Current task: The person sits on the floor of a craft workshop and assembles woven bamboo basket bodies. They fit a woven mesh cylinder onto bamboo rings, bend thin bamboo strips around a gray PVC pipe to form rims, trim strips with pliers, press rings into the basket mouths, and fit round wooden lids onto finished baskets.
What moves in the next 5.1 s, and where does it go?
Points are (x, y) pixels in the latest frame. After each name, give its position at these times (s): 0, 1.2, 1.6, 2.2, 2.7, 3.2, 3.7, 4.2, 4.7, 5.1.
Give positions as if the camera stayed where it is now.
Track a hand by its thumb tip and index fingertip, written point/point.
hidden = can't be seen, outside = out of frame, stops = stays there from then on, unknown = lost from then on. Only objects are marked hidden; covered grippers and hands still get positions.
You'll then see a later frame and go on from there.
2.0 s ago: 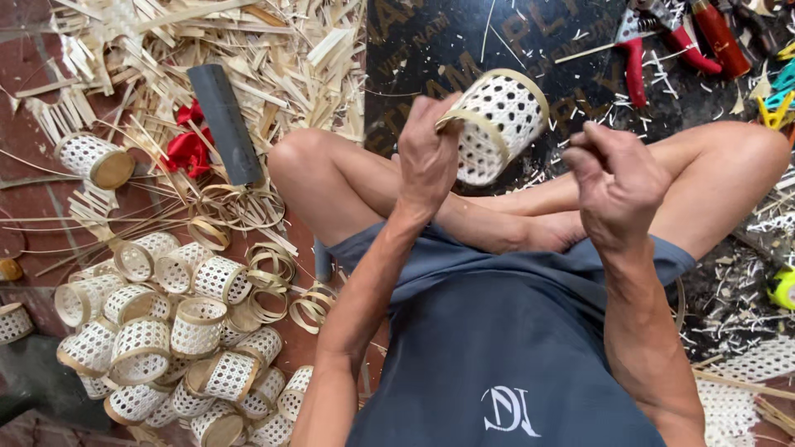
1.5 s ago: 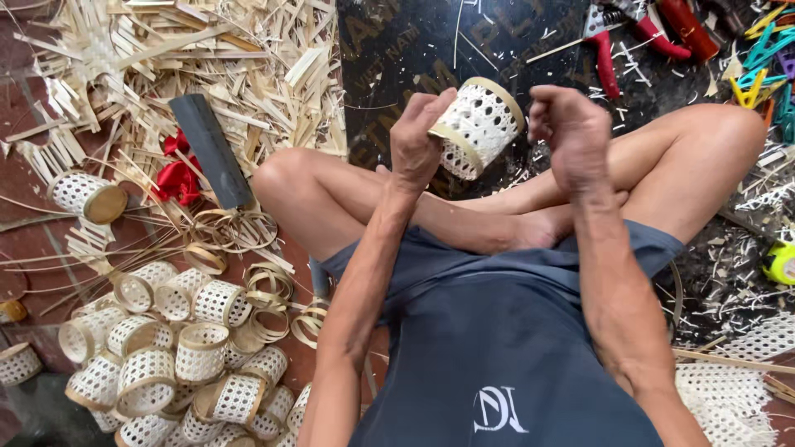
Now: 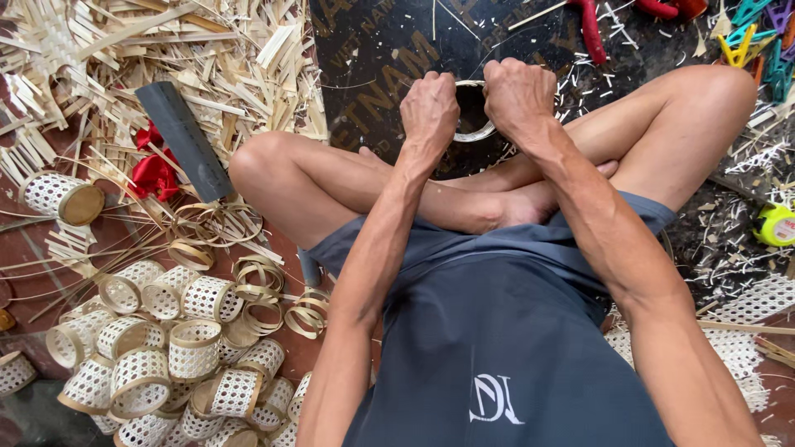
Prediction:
woven bamboo basket cylinder: (470, 110) (470, 118) (474, 126) (475, 127) (480, 120) stops
short wide gray PVC pipe: (184, 142) (184, 142) (184, 142) (184, 142) (184, 142) (184, 142) (184, 142) (184, 142) (176, 132) (117, 133)
left hand: (446, 88)/(448, 90) (453, 97)/(441, 79) (451, 103)/(451, 105) (453, 137)/(448, 131) (455, 130)/(452, 127) (427, 138)/(427, 133) (314, 115)/(304, 107) (280, 116)/(279, 113) (222, 154)/(173, 157) (190, 148)/(166, 138)
right hand: (490, 81)/(495, 84) (496, 81)/(498, 73) (485, 96)/(484, 93) (495, 140)/(506, 129) (512, 125)/(514, 124) (544, 102)/(541, 101) outside outside (412, 21)/(412, 35) (482, 1)/(487, 19)

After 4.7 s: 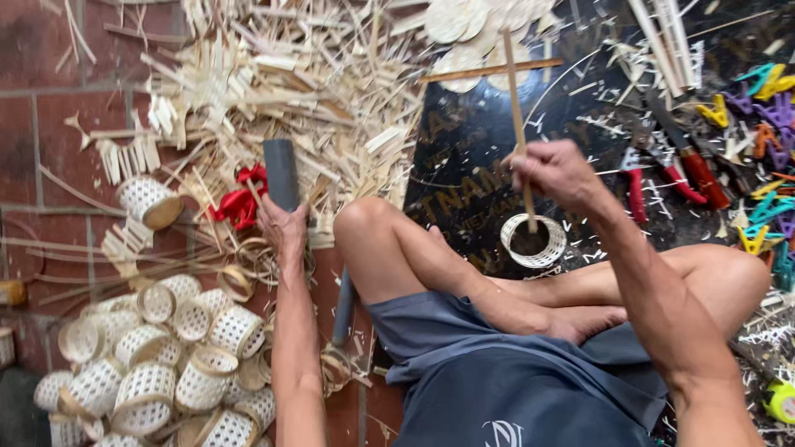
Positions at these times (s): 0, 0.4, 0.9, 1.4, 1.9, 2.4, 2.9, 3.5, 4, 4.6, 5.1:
flat bamboo rim strip: (518, 130) (638, 180) (780, 213) (741, 233) (728, 324) (718, 335) (678, 388) (666, 342) (619, 284) (606, 323) (657, 358)
short wide gray PVC pipe: (282, 180) (271, 175) (290, 185) (282, 206) stops
long narrow gray PVC pipe: (343, 308) (343, 308) (343, 308) (318, 257) (594, 211) (572, 214) (556, 229) (559, 262) (679, 406) (626, 209) (645, 285)
left hand: (306, 205)/(264, 196) (304, 199)/(283, 185) (317, 201)/(274, 187) (337, 279)/(323, 275) (549, 277)/(566, 248) (542, 255)/(567, 249) (517, 252)/(563, 268) (512, 286)/(565, 309) (580, 378)/(594, 368) (569, 260)/(552, 223) (573, 314)/(601, 336)
right hand: (514, 161)/(508, 168) (593, 175)/(593, 187) (709, 219)/(720, 218) (724, 221)/(712, 212) (699, 315)/(672, 297) (750, 356)/(713, 324) (706, 420)/(694, 369) (778, 363)/(744, 356) (615, 205)/(591, 217) (634, 356)/(661, 328) (739, 385)/(718, 371)

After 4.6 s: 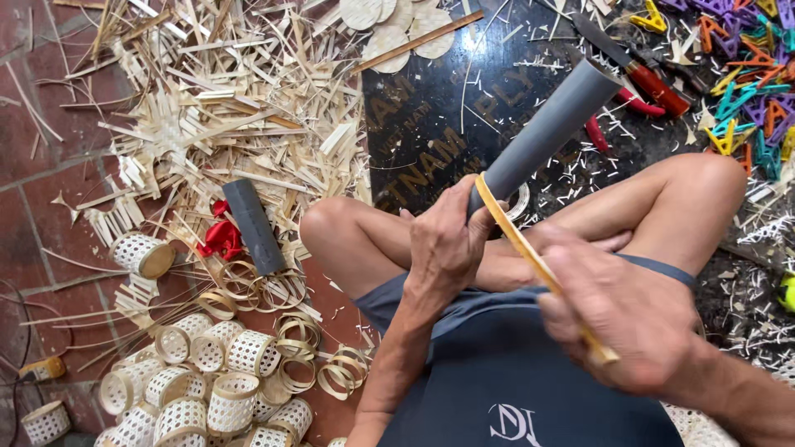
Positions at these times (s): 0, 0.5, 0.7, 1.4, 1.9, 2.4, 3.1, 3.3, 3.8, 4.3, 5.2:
flat bamboo rim strip: (534, 258) (596, 279) (561, 320) (546, 296) (494, 223) (534, 271) (610, 243) (610, 259) (620, 269) (612, 303) (622, 415)
long narrow gray PVC pipe: (537, 143) (574, 212) (596, 251) (596, 236) (482, 181) (517, 204) (493, 201) (533, 206) (507, 233) (498, 207) (520, 258)
left hand: (501, 207)/(479, 176) (500, 258)/(546, 272) (528, 287)/(573, 322) (520, 297)/(555, 271) (443, 234)/(503, 204) (459, 248)/(515, 240) (480, 229)/(496, 220) (490, 237)/(513, 229) (477, 229)/(514, 228) (464, 228)/(491, 221) (474, 269)/(523, 289)
right hand: (549, 283)/(560, 250) (678, 286)/(660, 277) (638, 246)/(609, 236) (578, 206)/(558, 209) (614, 228)/(597, 225) (655, 264)/(626, 272) (597, 233)/(603, 212) (526, 259)/(537, 249) (520, 269)/(550, 262) (570, 321)/(570, 275) (650, 439)/(621, 393)

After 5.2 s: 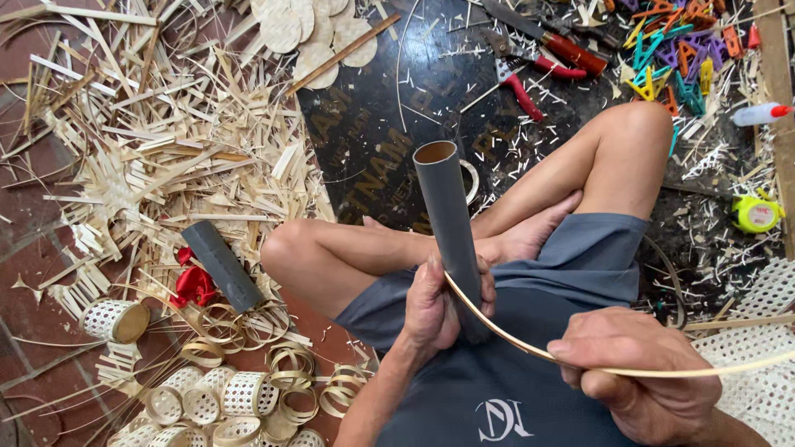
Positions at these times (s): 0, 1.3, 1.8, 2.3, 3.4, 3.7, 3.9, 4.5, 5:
flat bamboo rim strip: (584, 365) (442, 226) (479, 246) (502, 274) (396, 200) (386, 216) (394, 209) (402, 178) (410, 199)
long narrow gray PVC pipe: (452, 236) (479, 202) (457, 163) (506, 233) (271, 202) stops
red-handled pruning shears: (522, 72) (522, 72) (522, 72) (522, 72) (522, 72) (522, 72) (522, 72) (517, 81) (561, 108)
left hand: (428, 259)/(481, 267) (444, 240)/(478, 241) (420, 222)/(436, 185) (495, 264)/(534, 301) (257, 235)/(248, 235) (297, 196)/(302, 178) (320, 162)/(327, 136) (394, 194)/(386, 177) (409, 206)/(412, 197)
right hand: (602, 381)/(573, 344) (474, 251)/(481, 180) (532, 291)/(522, 260) (549, 235)/(539, 233) (425, 196)/(420, 195) (422, 220)/(419, 214) (435, 221)/(433, 215) (509, 104)/(536, 42) (544, 145)/(544, 126)

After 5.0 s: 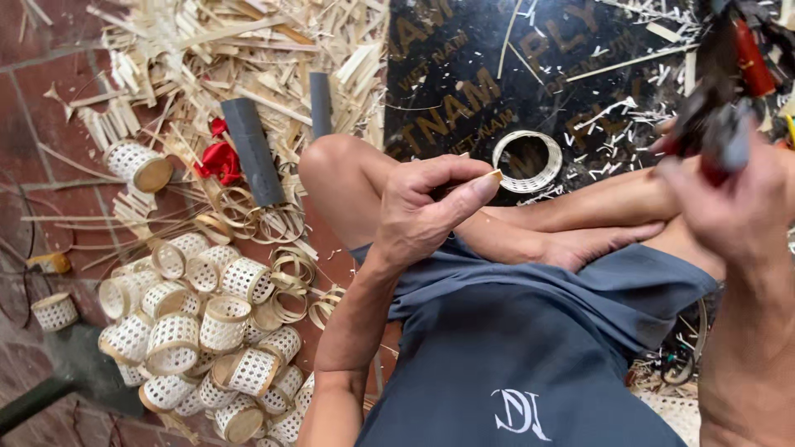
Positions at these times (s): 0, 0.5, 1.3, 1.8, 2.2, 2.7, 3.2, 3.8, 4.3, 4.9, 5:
flat bamboo rim strip: (492, 176) (465, 184) (458, 182) (475, 216) (544, 176) (567, 247) (564, 281) (590, 336) (640, 377) (626, 361) (627, 357)
red-handled pruning shears: (718, 130) (543, 244) (589, 95) (598, 61) stops
knife with reddish wooden handle: (749, 50) (749, 50) (749, 50) (730, 7) outside (657, 307) (596, 308) (596, 344) (607, 334) (594, 320) (602, 277)
thin split bamboo strip: hidden hidden hidden hidden hidden hidden hidden hidden (683, 435) (667, 428) (663, 425)
left hand: (488, 185)/(494, 174) (503, 195)/(503, 184) (466, 194)/(470, 172) (467, 220)/(481, 193) (528, 180)/(550, 156) (550, 253)/(574, 228) (546, 284)/(572, 261) (569, 337)/(593, 318) (582, 308)/(598, 292) (565, 274)/(576, 248) (567, 270)/(573, 243)
right hand: (667, 165)/(680, 142) (534, 272)/(563, 197) (574, 130)/(608, 92) outside outside (671, 328)/(639, 258) (638, 345)/(594, 281) (627, 372)/(595, 315) (648, 402)/(603, 354) (607, 358)/(593, 298) (602, 346)/(590, 283)

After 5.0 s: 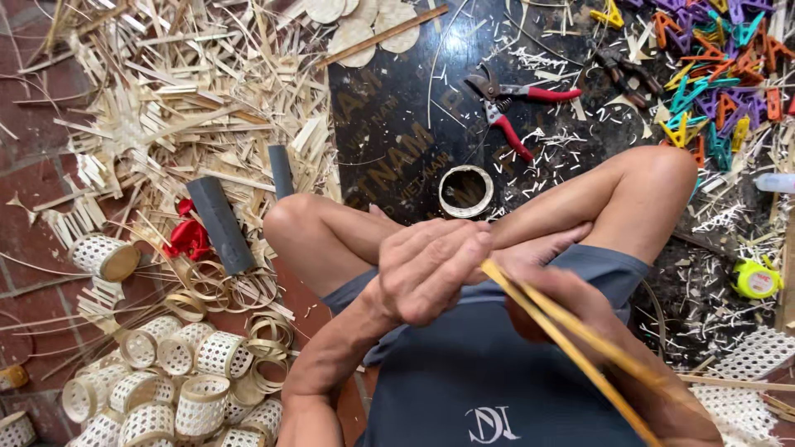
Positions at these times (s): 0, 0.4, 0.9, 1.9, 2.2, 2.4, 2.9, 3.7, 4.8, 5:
flat bamboo rim strip: (553, 323) (556, 305) (420, 50) (477, 129) (466, 139) (452, 148) (431, 196) (418, 199) (425, 195) (420, 203)
knife with reddish wooden handle: (531, 266) (533, 151) (535, 61) (561, 43) stops
dark metal pliers: (626, 75) (626, 75) (626, 75) (626, 75) (638, 85) (620, 86) (521, 205) (504, 234) (492, 238) (496, 239)
thin split bamboo strip: (594, 375) (554, 349) (427, 42) (369, 81) stops
left hand: (486, 257)/(482, 233) (494, 251)/(493, 224) (380, 83)/(379, 82) (462, 138)/(463, 135) (456, 146)/(461, 144) (446, 155)/(453, 150) (462, 196)/(466, 184) (473, 224)/(467, 219) stops
right hand: (542, 325)/(518, 272) (501, 258)/(487, 213) (523, 69)/(530, 29) (523, 105)/(515, 99) (621, 84)/(637, 66) (619, 86)/(621, 76) (522, 231)/(525, 201) (503, 267)/(500, 272) (494, 271)/(494, 271) (490, 272)/(501, 261)

